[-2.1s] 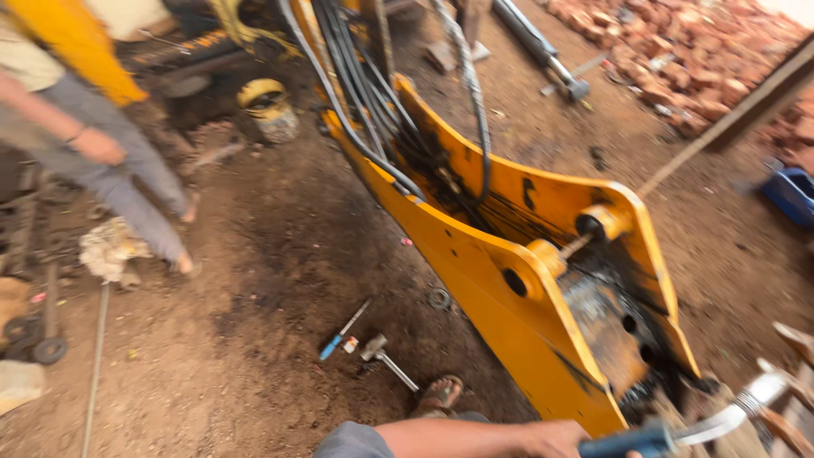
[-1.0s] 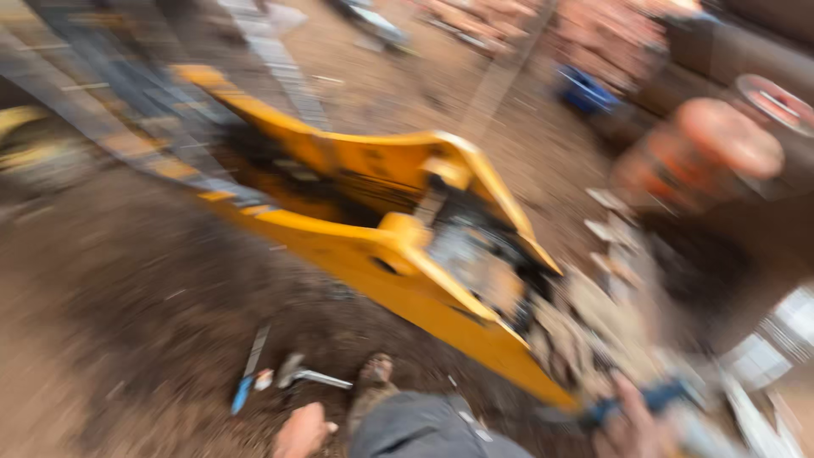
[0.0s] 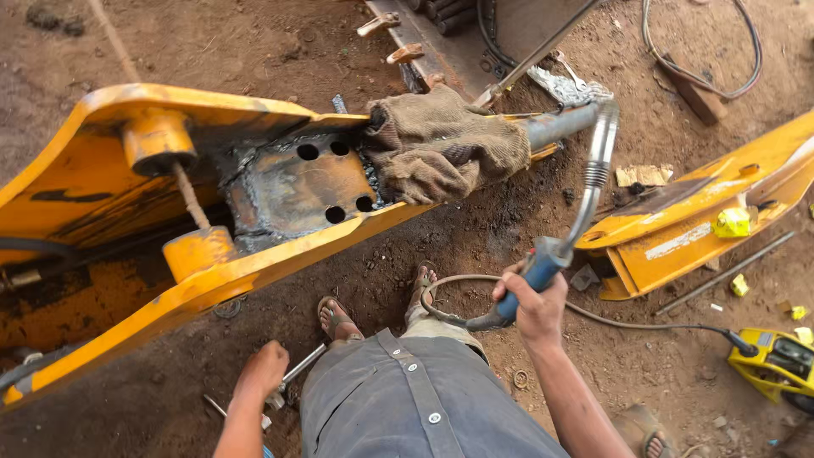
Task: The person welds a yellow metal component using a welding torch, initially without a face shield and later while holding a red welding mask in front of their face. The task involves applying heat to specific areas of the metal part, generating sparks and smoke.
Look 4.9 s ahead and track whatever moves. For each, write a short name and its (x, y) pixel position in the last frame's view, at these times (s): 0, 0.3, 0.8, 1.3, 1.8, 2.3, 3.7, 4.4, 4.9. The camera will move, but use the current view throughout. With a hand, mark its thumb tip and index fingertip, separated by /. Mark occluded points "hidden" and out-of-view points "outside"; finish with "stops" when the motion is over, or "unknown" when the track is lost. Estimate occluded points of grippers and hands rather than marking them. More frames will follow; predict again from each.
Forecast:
welding torch with blue handle: (553, 252) (537, 232) (546, 173) (535, 177) (502, 178) (416, 200) (407, 187) (408, 204) (414, 178)
left hand: (283, 353)/(279, 353) (322, 343)/(323, 342) (352, 367)/(350, 374) (369, 348)/(369, 352) (364, 328)/(366, 328) (360, 228)/(368, 225) (352, 117)/(383, 89) (333, 124)/(365, 112) (368, 335)/(373, 352)
right hand: (508, 276)/(517, 270) (501, 257)/(508, 252) (522, 208)/(525, 198) (523, 216)/(514, 192) (479, 206)/(482, 180) (418, 193)/(415, 208) (400, 174)/(404, 192) (391, 178)/(392, 197) unknown

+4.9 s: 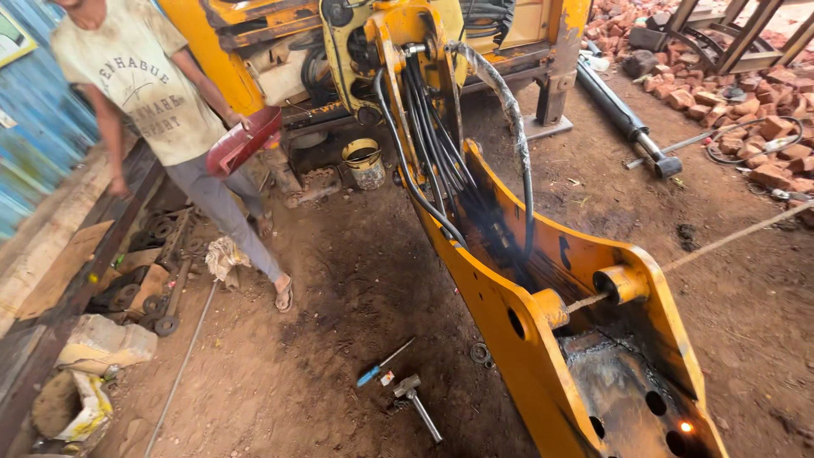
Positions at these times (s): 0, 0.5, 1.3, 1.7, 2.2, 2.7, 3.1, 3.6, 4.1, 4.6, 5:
red handheld welding mask: (244, 141) (244, 141) (377, 160) (396, 156) (441, 168) (487, 219) (630, 305) (716, 352) (690, 360) (692, 416) (684, 416)
left hand: (490, 423)/(472, 430) (307, 264)/(299, 254) (398, 192)/(387, 201) (407, 252)/(398, 255) (445, 279)/(440, 279) (470, 291)/(467, 294) (581, 352)/(567, 348) (621, 378)/(588, 381) (621, 388)/(586, 383) (637, 437)/(624, 426) (639, 446)/(620, 433)

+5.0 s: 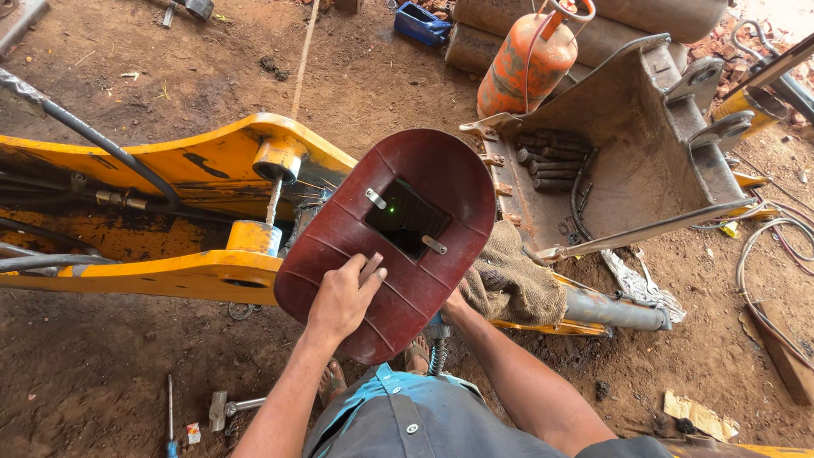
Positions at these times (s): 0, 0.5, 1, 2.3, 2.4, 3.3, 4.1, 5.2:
welding torch with blue handle: (436, 324) (436, 329) (437, 330) (421, 274) (419, 274) (429, 326) (428, 326) (413, 274)
red handheld welding mask: (385, 244) (387, 247) (387, 247) (273, 194) (271, 194) (375, 242) (372, 240) (278, 201)
left hand: (382, 270)/(368, 274) (383, 272)/(369, 281) (382, 272)/(368, 281) (298, 233)/(293, 256) (295, 235)/(291, 258) (374, 267)/(357, 280) (371, 266)/(356, 285) (300, 240)/(298, 261)

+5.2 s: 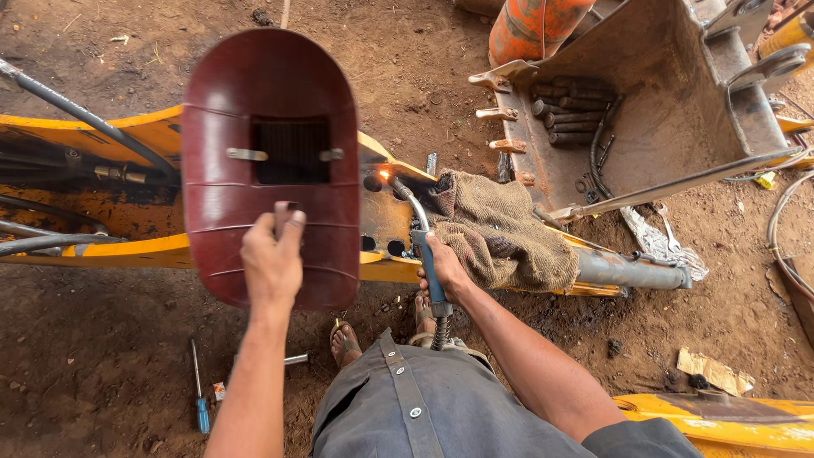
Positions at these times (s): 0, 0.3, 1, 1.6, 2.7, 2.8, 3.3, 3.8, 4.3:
welding torch with blue handle: (422, 240) (424, 240) (436, 292) (436, 293) (427, 259) (424, 242) stops
red handheld welding mask: (271, 170) (271, 172) (368, 209) (372, 211) (349, 199) (316, 184) (271, 169) (310, 182) (321, 186)
left hand: (297, 212)/(297, 233) (297, 214)/(293, 240) (366, 240)/(353, 256) (370, 239)/(354, 255) (351, 229)/(338, 244) (328, 219)/(317, 241) (296, 214)/(288, 239) (321, 219)/(307, 244) (330, 223)/(320, 241)

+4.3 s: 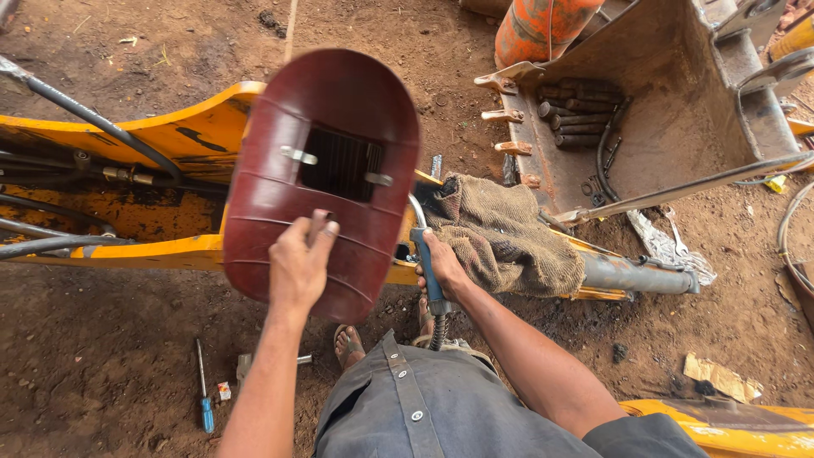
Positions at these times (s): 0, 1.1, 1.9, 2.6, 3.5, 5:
welding torch with blue handle: (422, 239) (437, 289) (433, 285) (423, 240) (437, 294) (422, 241)
red handheld welding mask: (322, 184) (372, 208) (365, 207) (267, 166) (379, 204) (249, 165)
left hand: (331, 222)/(322, 240) (371, 237)/(357, 253) (366, 235)/(351, 252) (297, 211)/(296, 238) (375, 237)/(360, 248) (284, 210)/(281, 237)

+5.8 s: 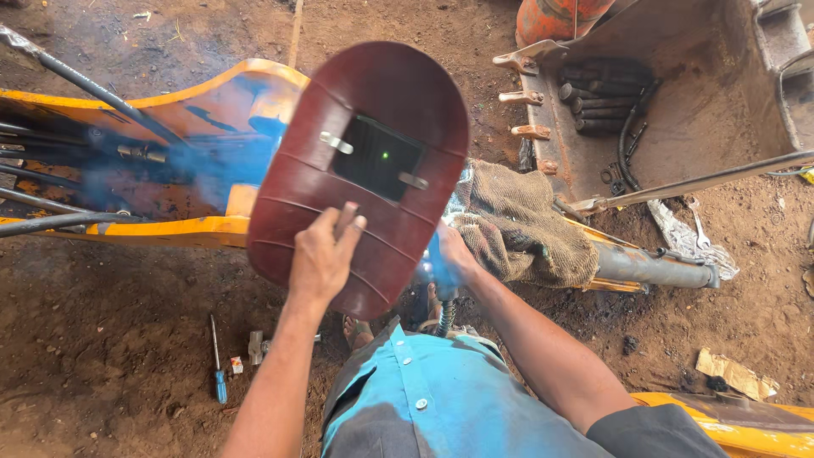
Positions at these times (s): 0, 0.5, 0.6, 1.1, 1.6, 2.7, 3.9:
welding torch with blue handle: (436, 254) (440, 280) (440, 278) (441, 277) (431, 243) (424, 229) (429, 229)
red handheld welding mask: (359, 178) (375, 188) (375, 188) (375, 188) (351, 177) (286, 154) (328, 165)
left hand: (360, 216)/(347, 228) (373, 224)/(359, 234) (372, 224)/(360, 234) (373, 225)/(359, 239) (352, 211)/(337, 230) (304, 198)/(295, 228) (336, 206)/(327, 230)

